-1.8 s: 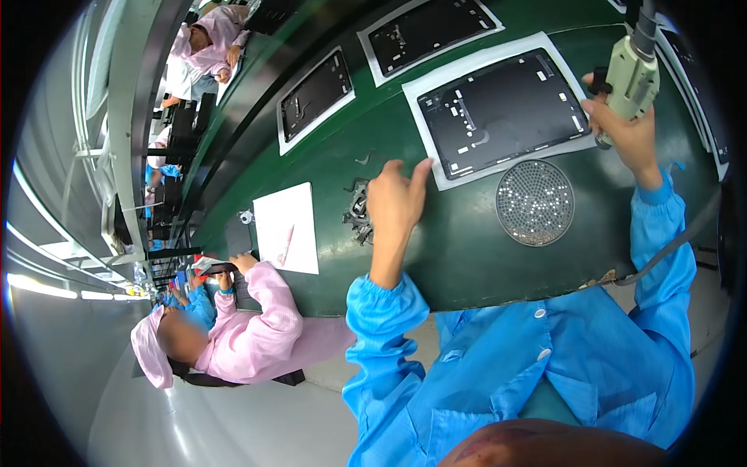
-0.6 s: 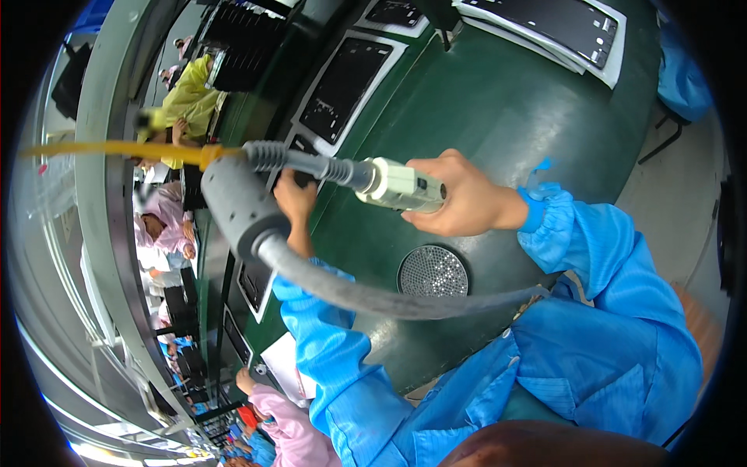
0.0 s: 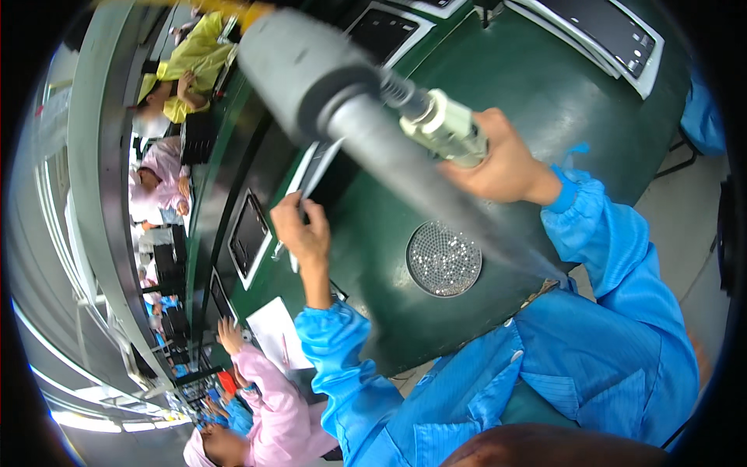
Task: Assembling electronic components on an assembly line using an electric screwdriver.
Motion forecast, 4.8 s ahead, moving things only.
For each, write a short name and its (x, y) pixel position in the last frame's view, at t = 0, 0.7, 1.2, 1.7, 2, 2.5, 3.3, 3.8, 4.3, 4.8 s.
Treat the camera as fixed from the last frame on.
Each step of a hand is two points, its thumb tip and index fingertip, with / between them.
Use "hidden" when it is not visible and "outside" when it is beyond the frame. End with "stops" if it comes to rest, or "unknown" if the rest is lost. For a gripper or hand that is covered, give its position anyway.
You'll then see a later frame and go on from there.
pale green electric screwdriver: (447, 128) (453, 69) (434, 73) (409, 143) (409, 143) (409, 143) (400, 116) (464, 159) (443, 176) (397, 148)
black laptop cover on white sheet: (310, 177) (374, 187) stops
bent black flex cable: hidden (308, 279) (311, 287) (345, 236) (375, 202) (376, 205) (380, 208) (384, 216) (383, 214) (376, 215)
left hand: (310, 201)/(300, 194) (326, 285)/(324, 290) (321, 296)/(328, 302) (405, 220)/(413, 229) (382, 205)/(379, 202) (407, 217)/(400, 207) (409, 221)/(416, 206) stops
right hand: (443, 169)/(435, 141) (449, 130)/(441, 92) (469, 110)/(468, 73) (415, 234)/(405, 227) (417, 196)/(415, 194) (420, 196)/(417, 197) (366, 159)/(340, 104) (413, 218)/(396, 177) (404, 236)/(397, 209) (366, 196)/(355, 166)

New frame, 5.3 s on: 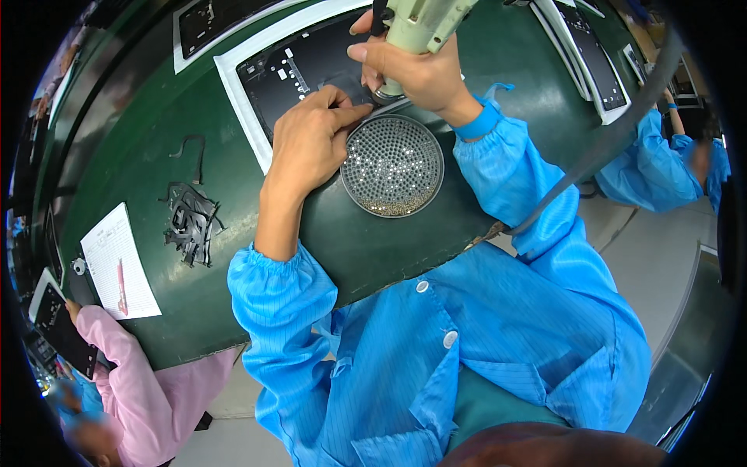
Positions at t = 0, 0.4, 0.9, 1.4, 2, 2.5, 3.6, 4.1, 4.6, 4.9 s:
pale green electric screwdriver: (420, 29) (438, 37) (465, 72) (438, 34) (389, 30) (427, 13) (504, 17) (474, 18) stops
black laptop cover on white sheet: (317, 70) (317, 70) (317, 70) (317, 70) (317, 70) (311, 80) (160, 55) stops
bent black flex cable: (343, 79) (348, 83) (361, 82) (351, 84) (336, 86) (343, 84) hidden hidden hidden hidden
bent black flex cable: hidden hidden hidden hidden hidden hidden (185, 145) (351, 48) (389, 39) (386, 43)
left hand: (343, 127)/(366, 110) (345, 127)/(366, 109) (349, 124)/(367, 108) (350, 124)/(345, 109) (354, 123)/(348, 111) (279, 134)/(259, 157) (201, 189)/(189, 194) (379, 121)/(368, 116) (287, 41)/(283, 27) (288, 16)/(284, 17)
right hand: (353, 68)/(353, 36) (369, 52)/(373, 18) (389, 109)/(385, 73) (365, 50)/(366, 6) (332, 61)/(332, 37) (355, 34)/(358, 1) (451, 49)/(446, 7) (391, 127)/(382, 106) (409, 102)/(414, 83) (414, 89)/(417, 75)

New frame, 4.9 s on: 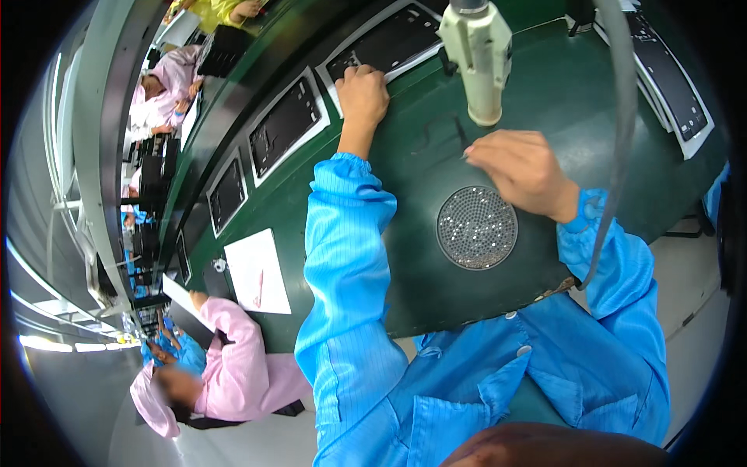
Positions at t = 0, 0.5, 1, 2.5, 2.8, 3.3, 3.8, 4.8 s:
pale green electric screwdriver: (477, 58) (477, 58) (477, 58) (477, 58) (491, 117) (521, 144) (508, 159) (477, 113)
black laptop cover on white sheet: (385, 44) (428, 125) (422, 134) stops
bent black flex cable: (449, 126) (445, 134) (426, 152) (424, 154) (428, 158) hidden hidden hidden
left hand: (384, 80)/(382, 81) (431, 188)/(435, 177) (443, 178)/(439, 170) (444, 175)/(450, 166) (443, 177)/(452, 168) (447, 181)/(455, 172) stops
right hand: (480, 162)/(476, 154) (460, 147)/(462, 142) (466, 162)/(462, 161) (495, 19)/outside (443, 112)/(448, 86) (462, 183)/(459, 145) (457, 178)/(464, 132) (428, 131)/(427, 98)

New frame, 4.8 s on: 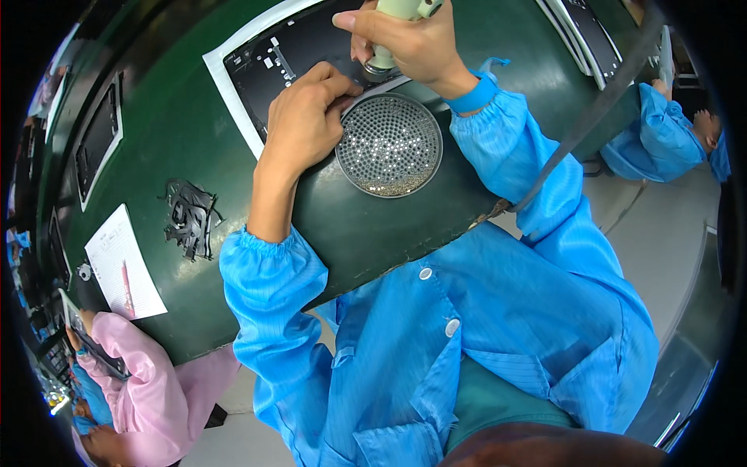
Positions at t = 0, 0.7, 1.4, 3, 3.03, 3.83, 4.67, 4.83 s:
pale green electric screwdriver: (399, 18) (397, 22) (428, 58) (367, 19) (368, 17) (499, 29) (523, 5) (506, 12)
black laptop cover on white sheet: (306, 58) (306, 58) (306, 58) (306, 58) (306, 58) (309, 62) (154, 70) (154, 70)
left hand: (346, 103)/(356, 93) (352, 100)/(363, 91) (341, 102)/(358, 88) (334, 113)/(333, 98) (337, 112)/(334, 97) (254, 121)/(231, 145) (121, 180)/(120, 185) (186, 221)/(177, 220)
right hand: (342, 23)/outside (329, 37)/(339, 1) (349, 103)/(339, 58) (312, 41)/(314, 14) (315, 40)/(316, 13) (433, 24)/outside (441, 34)/(442, 0) (454, 30)/(450, 21)

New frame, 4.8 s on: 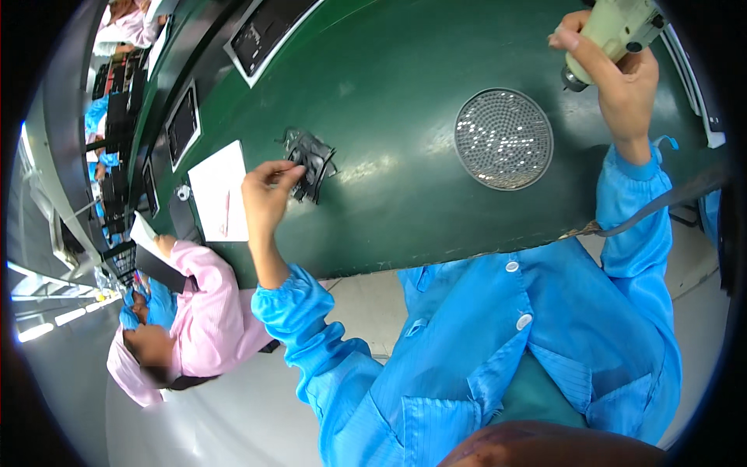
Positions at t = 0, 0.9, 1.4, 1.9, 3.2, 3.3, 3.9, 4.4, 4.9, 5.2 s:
pale green electric screwdriver: (615, 33) (545, 6) stops
black laptop cover on white sheet: hidden outside outside outside (440, 32) (436, 39) stops
bent black flex cable: hidden (440, 65) (501, 16) (452, 51) (455, 18) (449, 23) (445, 48) stops
left hand: (299, 168)/(290, 165) (473, 78)/(467, 85) (440, 66)/(460, 83) (430, 84)/(443, 92) (448, 84)/(440, 81) (452, 87)/(439, 85) (450, 89)/(451, 79) (451, 90)/(466, 78) stops
right hand: (569, 41)/(565, 30) (485, 116)/(479, 88) (520, 59)/(518, 53) (490, 77)/(489, 75) (476, 41)/(473, 37) (474, 49)/(471, 45) (483, 79)/(478, 78) (494, 81)/(480, 77) (499, 85)/(483, 79) (502, 82)/(484, 79)

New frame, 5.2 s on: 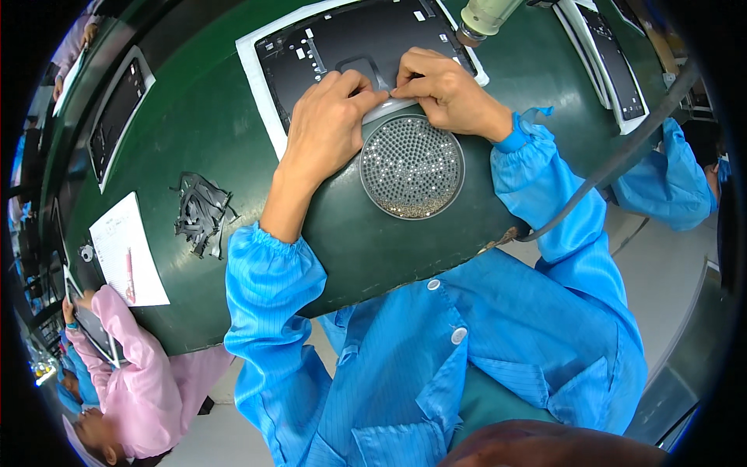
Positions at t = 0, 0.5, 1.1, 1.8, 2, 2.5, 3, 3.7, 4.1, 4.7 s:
pale green electric screwdriver: (487, 15) (479, 12) (505, 61) (517, 63) (464, 29) (449, 22) (473, 26) (444, 27) (486, 22) (433, 25)
left hand: (360, 111)/(382, 97) (358, 109)/(383, 95) (358, 114)/(384, 99) (354, 116)/(380, 100) (354, 116)/(382, 100) (359, 115)/(387, 98) (360, 116)/(389, 99) (360, 118)/(389, 99) (380, 120)/(404, 101) (382, 125)/(388, 107)
right hand: (415, 98)/(397, 95) outside (423, 78)/(424, 34) (417, 69)/(419, 32) (395, 35)/(402, 2) (376, 35)/(385, 1) (387, 25)/outside (374, 42)/(377, 12) (401, 52)/(397, 19) (390, 28)/outside

